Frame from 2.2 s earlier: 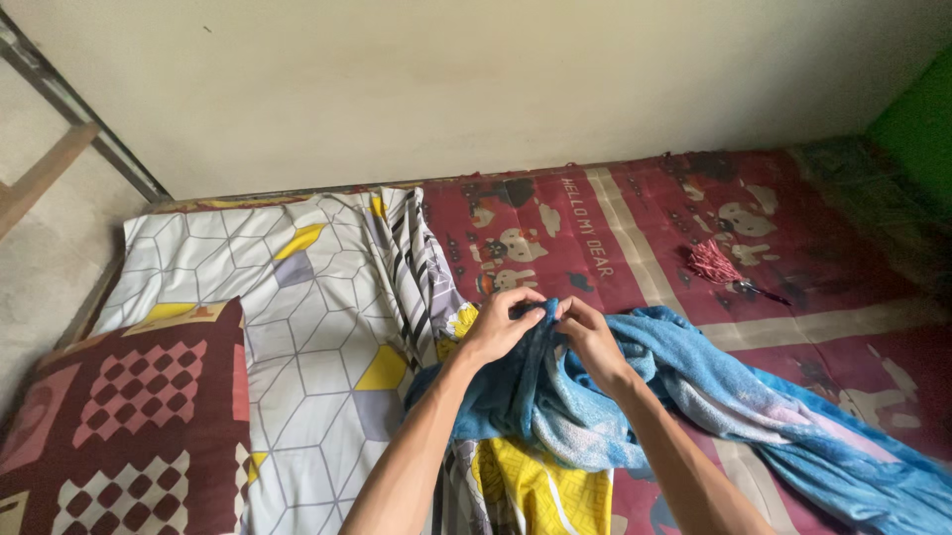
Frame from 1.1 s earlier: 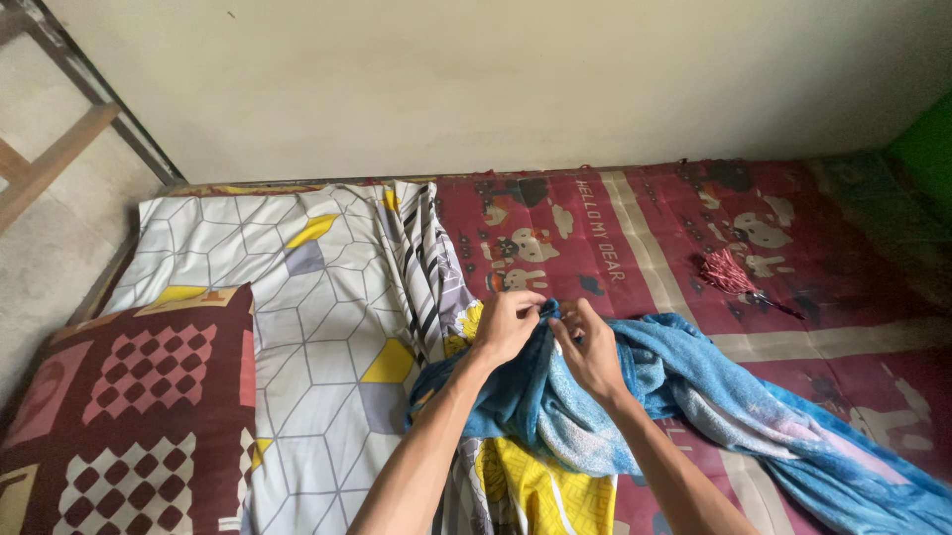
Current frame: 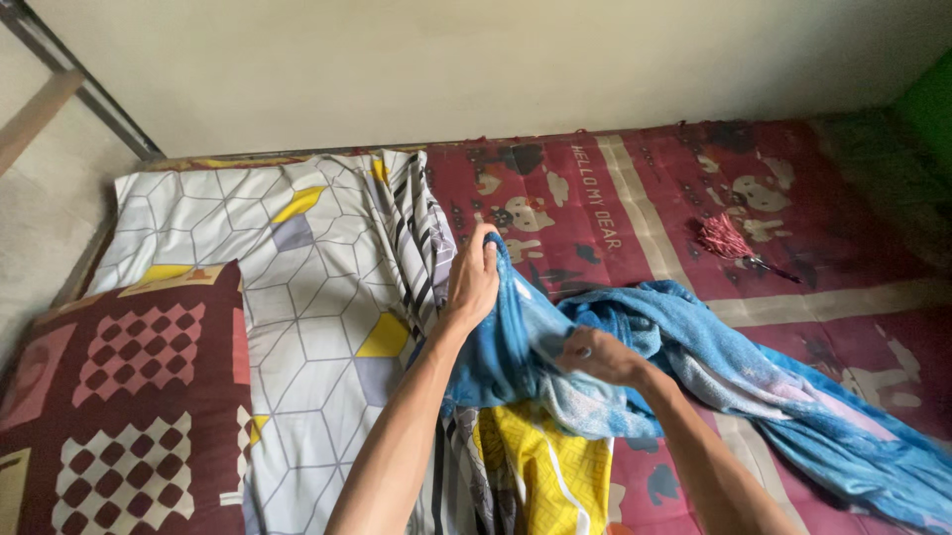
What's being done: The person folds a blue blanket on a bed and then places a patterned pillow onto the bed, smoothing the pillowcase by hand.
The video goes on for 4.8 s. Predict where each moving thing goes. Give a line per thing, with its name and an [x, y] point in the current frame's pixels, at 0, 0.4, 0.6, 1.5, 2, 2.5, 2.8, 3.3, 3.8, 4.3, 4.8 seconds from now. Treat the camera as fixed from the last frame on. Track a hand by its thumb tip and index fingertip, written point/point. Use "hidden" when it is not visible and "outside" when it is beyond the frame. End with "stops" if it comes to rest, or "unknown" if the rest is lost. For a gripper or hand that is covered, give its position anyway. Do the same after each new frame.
blue patterned blanket: [654, 334] [658, 344] [657, 342] [659, 345] [601, 340] [488, 325] [419, 332] [383, 359] [358, 362] [390, 357] [382, 354]
left hand: [492, 243]/[493, 234] [504, 241]/[506, 231] [490, 239]/[491, 228] [450, 245]/[453, 227] [403, 265]/[405, 252] [225, 219]/[225, 201] [149, 259]/[146, 243] [81, 311]/[81, 301] [118, 310]/[115, 295] [34, 331]/[21, 319] outside
right hand: [561, 365]/[564, 362] [525, 382]/[533, 344] [542, 390]/[553, 376] [580, 308]/[595, 316] [489, 300]/[498, 285] [378, 269]/[388, 264] [286, 290]/[298, 285] [279, 331]/[279, 318] [181, 351]/[189, 337] [348, 297]/[361, 279] [335, 297]/[343, 281]

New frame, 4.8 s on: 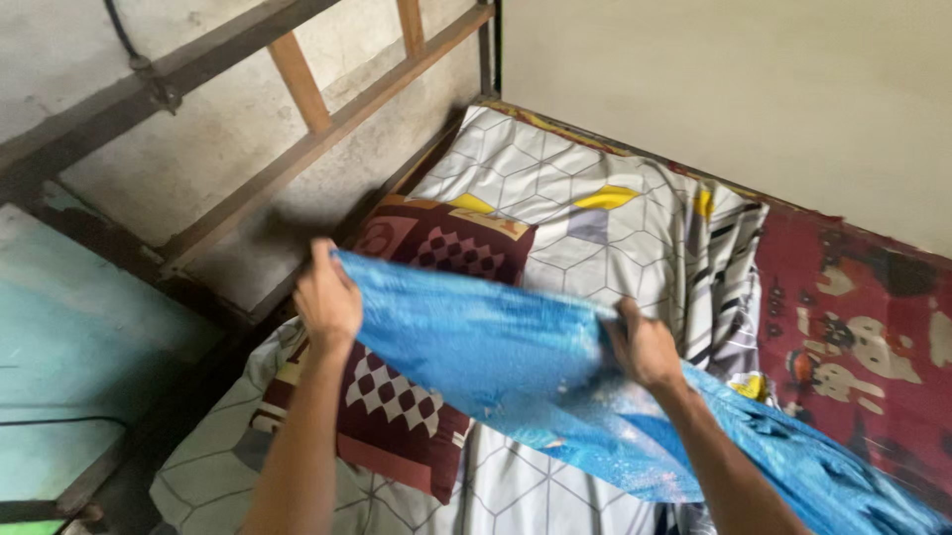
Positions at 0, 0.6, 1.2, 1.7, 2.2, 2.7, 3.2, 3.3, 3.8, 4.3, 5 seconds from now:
blue patterned blanket: [640, 416] [598, 420] [645, 457] [742, 511] [774, 522] [751, 515] [781, 524] [780, 524] [746, 515] [769, 528] outside
left hand: [335, 258]/[332, 247] [387, 319]/[382, 287] [560, 375]/[572, 355] [698, 499]/[717, 477] [725, 444]/[713, 432] [724, 459]/[714, 444] [728, 459]/[719, 448] [730, 457]/[722, 447] [741, 438]/[730, 433] [710, 446]/[707, 439] [719, 490]/[711, 488]
right hand: [605, 320]/[616, 307] [577, 337]/[589, 318] [693, 420]/[703, 393] outside/[776, 524] outside/[871, 518] outside/[806, 511] outside outside [814, 502]/[825, 497] outside/[851, 531] outside

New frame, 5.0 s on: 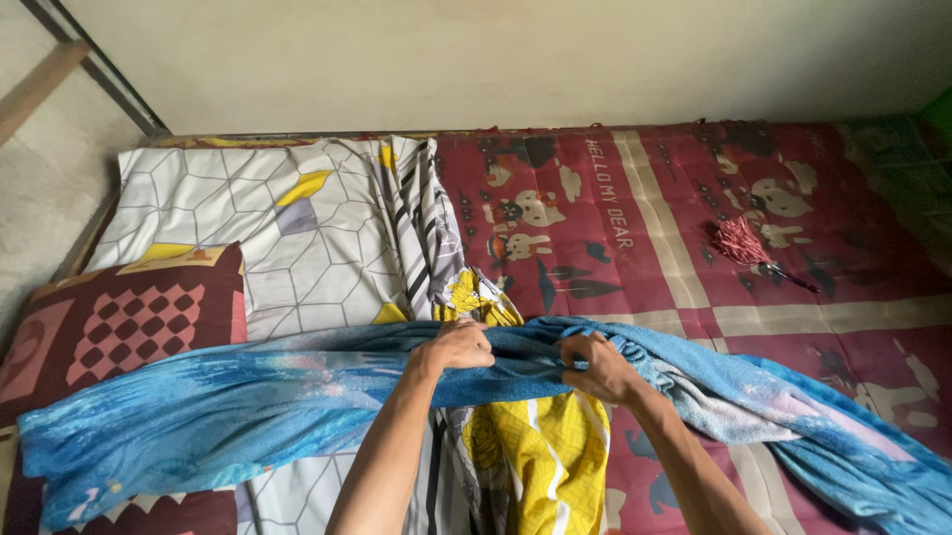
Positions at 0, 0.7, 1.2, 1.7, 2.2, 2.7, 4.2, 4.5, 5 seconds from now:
left hand: [485, 360]/[482, 362] [490, 364]/[486, 362] [484, 372]/[479, 365] [494, 376]/[486, 376] [503, 368]/[506, 357] [508, 335]/[509, 323] [512, 342]/[518, 330] [514, 339]/[519, 325] [501, 352]/[495, 328]
right hand: [565, 378]/[568, 361] [568, 402]/[564, 384] [573, 389]/[570, 375] [561, 380]/[564, 367] [563, 373]/[569, 359] [556, 351]/[545, 334] [525, 341]/[530, 328] [523, 345]/[531, 332] [532, 334]/[534, 322]

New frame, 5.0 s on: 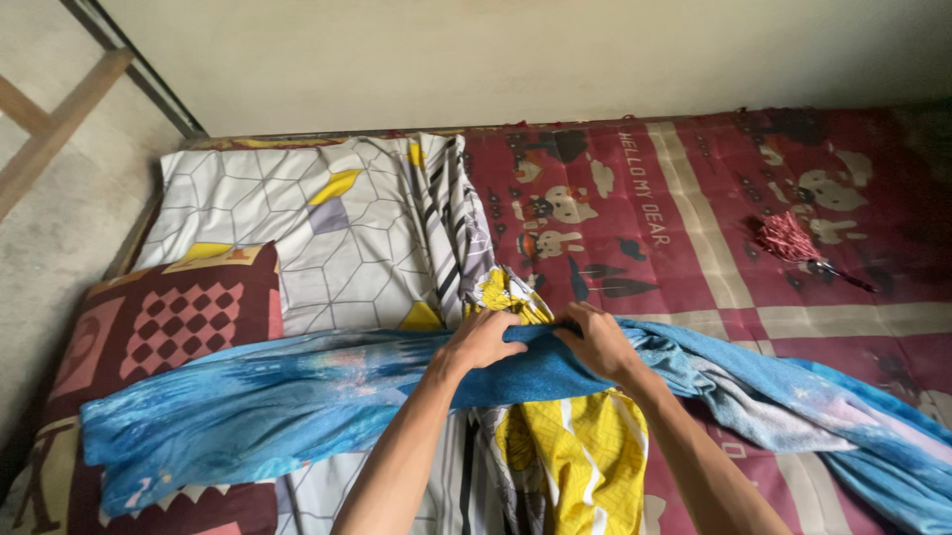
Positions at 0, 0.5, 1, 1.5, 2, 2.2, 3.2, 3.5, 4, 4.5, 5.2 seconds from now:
blue patterned blanket: [547, 369] [526, 361] [495, 363] [463, 369] [464, 359] [471, 361] [527, 359] [577, 362] [609, 360] stops
left hand: [525, 350]/[519, 326] [469, 346]/[463, 331] [424, 328]/[422, 329] [414, 329]/[414, 320] [297, 327]/[290, 324] [299, 346]/[299, 335] [464, 315]/[466, 288] [541, 335]/[550, 322] [593, 353]/[602, 343] [584, 358]/[578, 314] [600, 346]/[612, 325]
right hand: [557, 333]/[559, 321] [569, 315]/[571, 304] [499, 321]/[501, 290] [436, 332]/[436, 315] [451, 308]/[459, 294] [455, 301]/[460, 289] [571, 324]/[569, 302] [626, 349]/[625, 330] [647, 393]/[652, 368] [663, 376]/[663, 370] [634, 366]/[641, 369]

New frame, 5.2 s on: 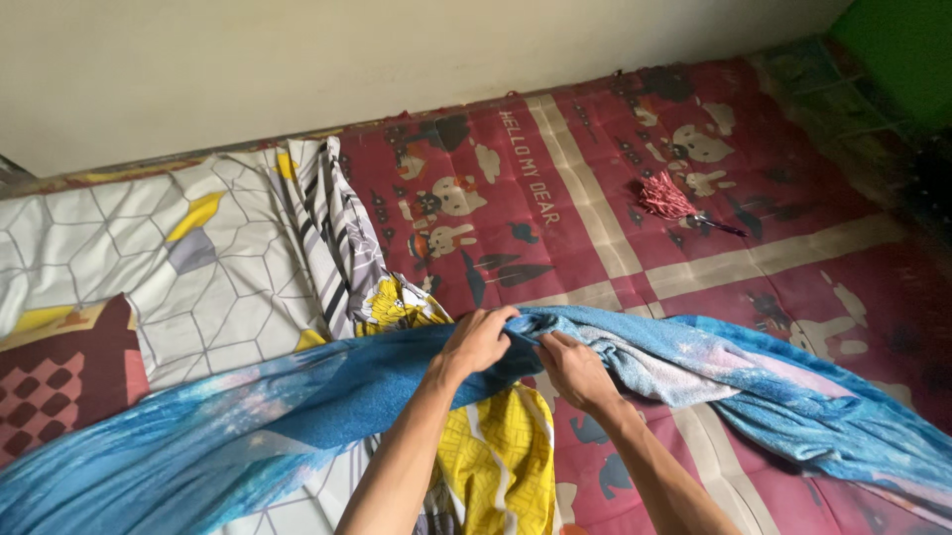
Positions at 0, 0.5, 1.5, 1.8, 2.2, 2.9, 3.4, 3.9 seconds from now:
blue patterned blanket: [513, 354] [516, 358] [572, 382] [578, 371] [588, 362] [592, 360] stops
left hand: [505, 335]/[515, 311] [513, 337]/[529, 325] [582, 346]/[589, 323] [568, 315]/[585, 310] [576, 314]/[575, 307] [579, 296]/[571, 284] [576, 294]/[567, 283] [574, 295]/[563, 285]
right hand: [537, 351]/[546, 352] [548, 354]/[539, 312] [602, 347]/[606, 329] [611, 368]/[623, 335] [669, 383]/[669, 354] [638, 372]/[651, 358] [660, 385]/[672, 371] [690, 369]/[694, 358]

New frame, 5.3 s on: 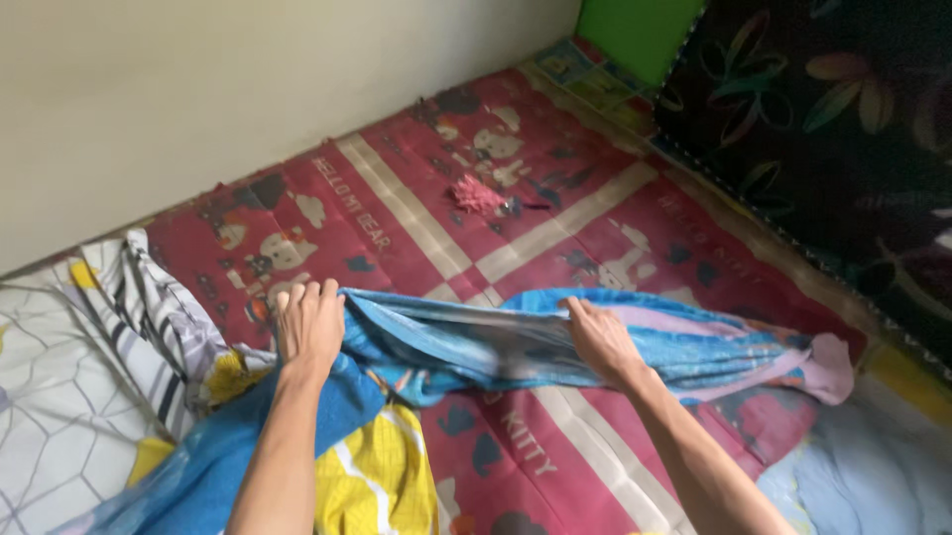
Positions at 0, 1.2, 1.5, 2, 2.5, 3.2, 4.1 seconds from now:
blue patterned blanket: [416, 349] [428, 353] [427, 357] [446, 348] [460, 350] [448, 351] [445, 337]
left hand: [343, 296]/[331, 290] [516, 338]/[524, 305] [509, 331]/[516, 321] [555, 351]/[550, 314] [570, 339]/[572, 316] [539, 293]/[531, 288] [419, 264]/[417, 259]
right hand: [573, 318]/[564, 303] [574, 335]/[578, 330] [573, 339]/[576, 330] [579, 337]/[581, 328] [591, 328]/[591, 311] [629, 334]/[636, 322] [621, 373]/[634, 359]

